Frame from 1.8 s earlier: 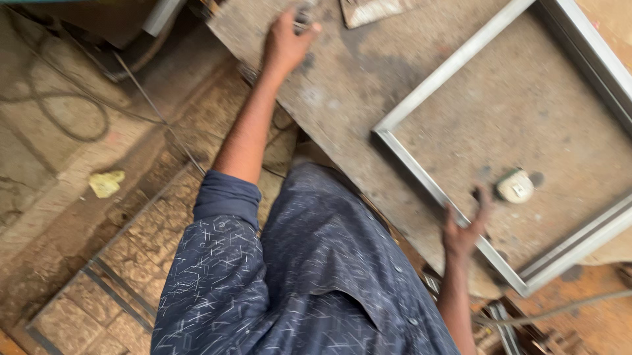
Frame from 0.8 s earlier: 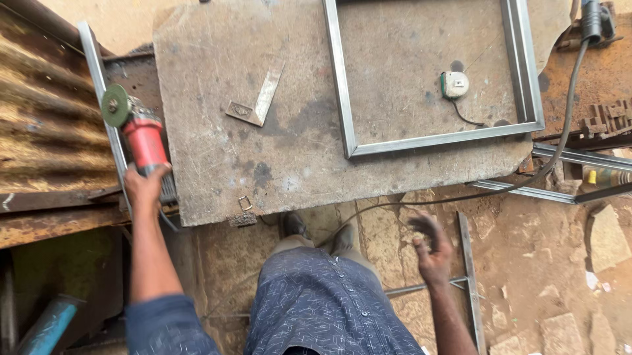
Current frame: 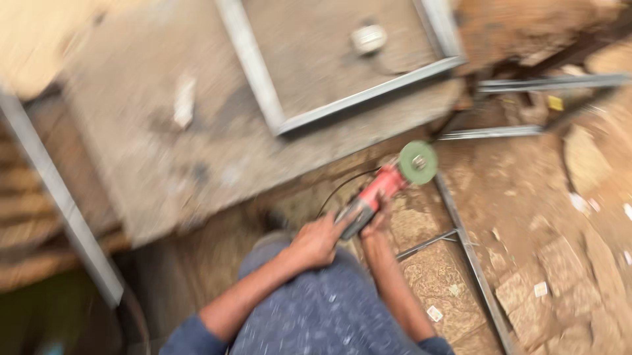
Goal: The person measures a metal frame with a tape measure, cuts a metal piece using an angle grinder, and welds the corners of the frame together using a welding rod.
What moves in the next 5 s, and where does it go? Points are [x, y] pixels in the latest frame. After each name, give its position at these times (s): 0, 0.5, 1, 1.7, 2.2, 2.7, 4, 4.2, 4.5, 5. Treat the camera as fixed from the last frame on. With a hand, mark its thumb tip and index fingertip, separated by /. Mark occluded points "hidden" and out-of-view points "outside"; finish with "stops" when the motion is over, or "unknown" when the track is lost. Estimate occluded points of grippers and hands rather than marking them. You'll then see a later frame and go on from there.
red angle grinder with green disc: [386, 184] [395, 191] [422, 208] [452, 240] [446, 241] [442, 216] [460, 210] [471, 212] [491, 219] [558, 214]
mitred square steel tube: [247, 54] [247, 54] [247, 54] [254, 60] [261, 62] [256, 56] [283, 180] [313, 212] [359, 202] [427, 132]
left hand: [332, 246]/[358, 210] [342, 235]/[374, 203] [239, 60]/[260, 43] [254, 54]/[251, 56] [256, 62]/[259, 56] [259, 88]/[258, 87] [278, 191]/[282, 184] [318, 230]/[307, 217] [354, 230]/[345, 204] [433, 137]/[428, 118]
right hand: [382, 194]/[367, 186] [388, 190]/[380, 187] [423, 209]/[423, 198] [447, 247]/[438, 235] [446, 244]/[436, 233] [444, 216]/[432, 208] [457, 213]/[445, 203] [465, 217]/[464, 203] [483, 229]/[484, 218] [548, 216]/[551, 207]

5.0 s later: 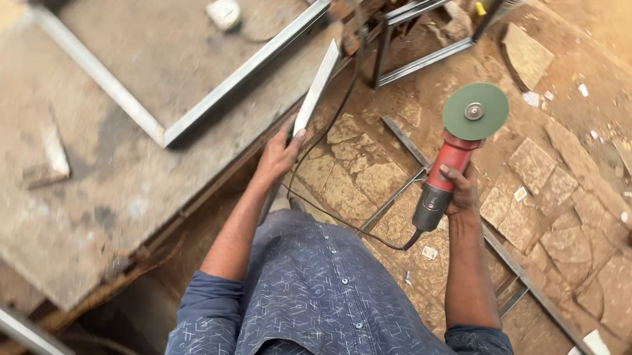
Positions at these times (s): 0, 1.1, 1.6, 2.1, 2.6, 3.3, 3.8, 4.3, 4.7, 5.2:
red angle grinder with green disc: [452, 161] outside outside outside stops
mitred square steel tube: [299, 126] [405, 37] [409, 31] [410, 38] [411, 39] [414, 39] stops
left hand: [307, 129]/[295, 109] [406, 36]/[393, 43] [408, 31]/[397, 52] [408, 33]/[400, 54] [409, 38]/[402, 59] [412, 37]/[405, 59] [415, 36]/[409, 59] stops
right hand: [443, 168]/[446, 153] outside outside outside outside outside outside outside stops

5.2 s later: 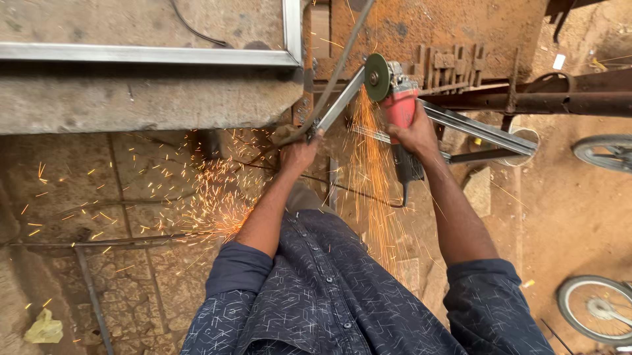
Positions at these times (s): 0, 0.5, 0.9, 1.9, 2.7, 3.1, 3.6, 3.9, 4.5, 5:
red angle grinder with green disc: [400, 111] [412, 133] [433, 83] [429, 83] [428, 75] [425, 71] [428, 70] [427, 71] [427, 69] [466, 93]
mitred square steel tube: [314, 136] [310, 132] [303, 140] [309, 144] [312, 146] [312, 145] [314, 145] [315, 146] [315, 144] [318, 150]
left hand: [319, 133]/[305, 139] [314, 129]/[301, 129] [311, 141]/[295, 142] [321, 142]/[300, 138] [325, 141]/[306, 141] [326, 141]/[307, 139] [326, 141]/[308, 140] [327, 141]/[307, 137] [330, 140]/[309, 139] [326, 149]/[312, 140]
right hand: [389, 128]/[409, 100] [400, 149]/[420, 121] [426, 104]/[429, 67] [433, 105]/[430, 68] [438, 97]/[430, 60] [431, 96]/[428, 58] [438, 94]/[428, 58] [435, 94]/[428, 57] [434, 93]/[427, 64] [461, 114]/[464, 79]

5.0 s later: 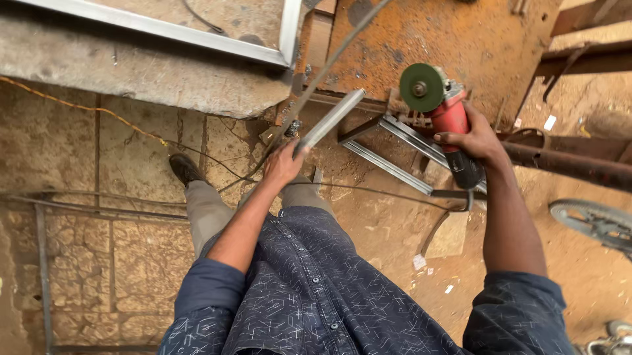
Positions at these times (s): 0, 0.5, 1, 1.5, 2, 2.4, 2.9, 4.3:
red angle grinder with green disc: [448, 120] [463, 152] [396, 94] [235, 5] [176, 11] [181, 19] [174, 14] [177, 11]
mitred square steel tube: [299, 148] [286, 152] [108, 111] outside outside [3, 47] [5, 47] [11, 52]
left hand: [307, 148]/[296, 138] [291, 161]/[281, 143] [113, 106]/[112, 104] [23, 40]/[30, 57] [39, 40]/[34, 42] [48, 42]/[35, 39] [49, 43]/[35, 40] [56, 47]/[45, 42]
right hand: [440, 139]/[449, 107] [453, 162]/[462, 139] [390, 104]/[389, 83] [225, 24]/outside [175, 35]/outside [186, 45]/outside [177, 40]/outside [178, 36]/[185, 2]

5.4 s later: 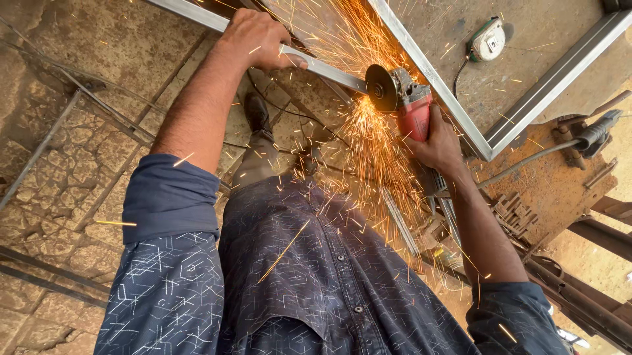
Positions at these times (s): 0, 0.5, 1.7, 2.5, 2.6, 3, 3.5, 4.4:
red angle grinder with green disc: [415, 120] [419, 132] [426, 231] [426, 207] [427, 207] [416, 201] [417, 175] [442, 187]
mitred square steel tube: [254, 37] [248, 41] [361, 117] [337, 115] [346, 117] [365, 126] [340, 108] [368, 102]
left hand: [304, 72]/[284, 41] [296, 70]/[280, 42] [370, 125]/[356, 113] [351, 118]/[340, 121] [359, 120]/[347, 122] [369, 138]/[352, 131] [358, 112]/[353, 116] [390, 108]/[366, 109]
right hand: [402, 140]/[426, 110] [410, 155]/[432, 118] [438, 241]/[434, 217] [411, 212]/[438, 209] [407, 209]/[444, 209] [398, 203]/[432, 201] [399, 185]/[421, 177] [423, 192]/[450, 187]

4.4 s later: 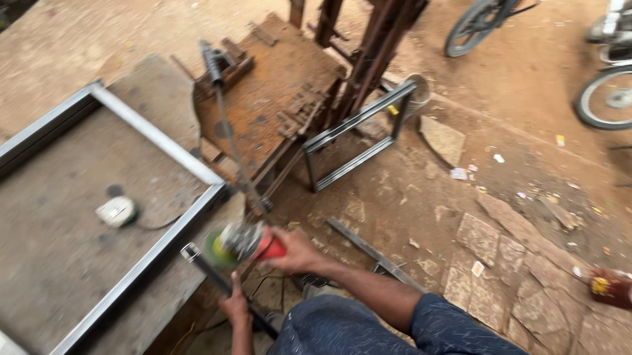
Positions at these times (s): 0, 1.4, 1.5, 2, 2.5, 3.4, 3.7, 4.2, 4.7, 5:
red angle grinder with green disc: [260, 244] [259, 270] [259, 270] [258, 272] [260, 271] [261, 268] [257, 268] [255, 268] [258, 267] [261, 261]
mitred square steel tube: [231, 292] [252, 300] [252, 301] [254, 301] [256, 302] [260, 301] [261, 298] [256, 297] [258, 294] [259, 291]
left hand: [233, 271]/[239, 289] [260, 289]/[262, 299] [259, 289]/[261, 300] [261, 289]/[264, 300] [265, 292]/[267, 302] [267, 291]/[266, 298] [268, 290]/[265, 300] [263, 289]/[263, 298] [264, 285]/[263, 295] [268, 284]/[267, 294]
right hand: [262, 266]/[264, 229] [266, 287]/[260, 256] [265, 287]/[259, 258] [264, 288]/[256, 258] [266, 288]/[260, 257] [267, 286]/[260, 255] [264, 285]/[254, 255] [262, 283]/[252, 254] [263, 283]/[254, 253] [266, 279]/[257, 247]

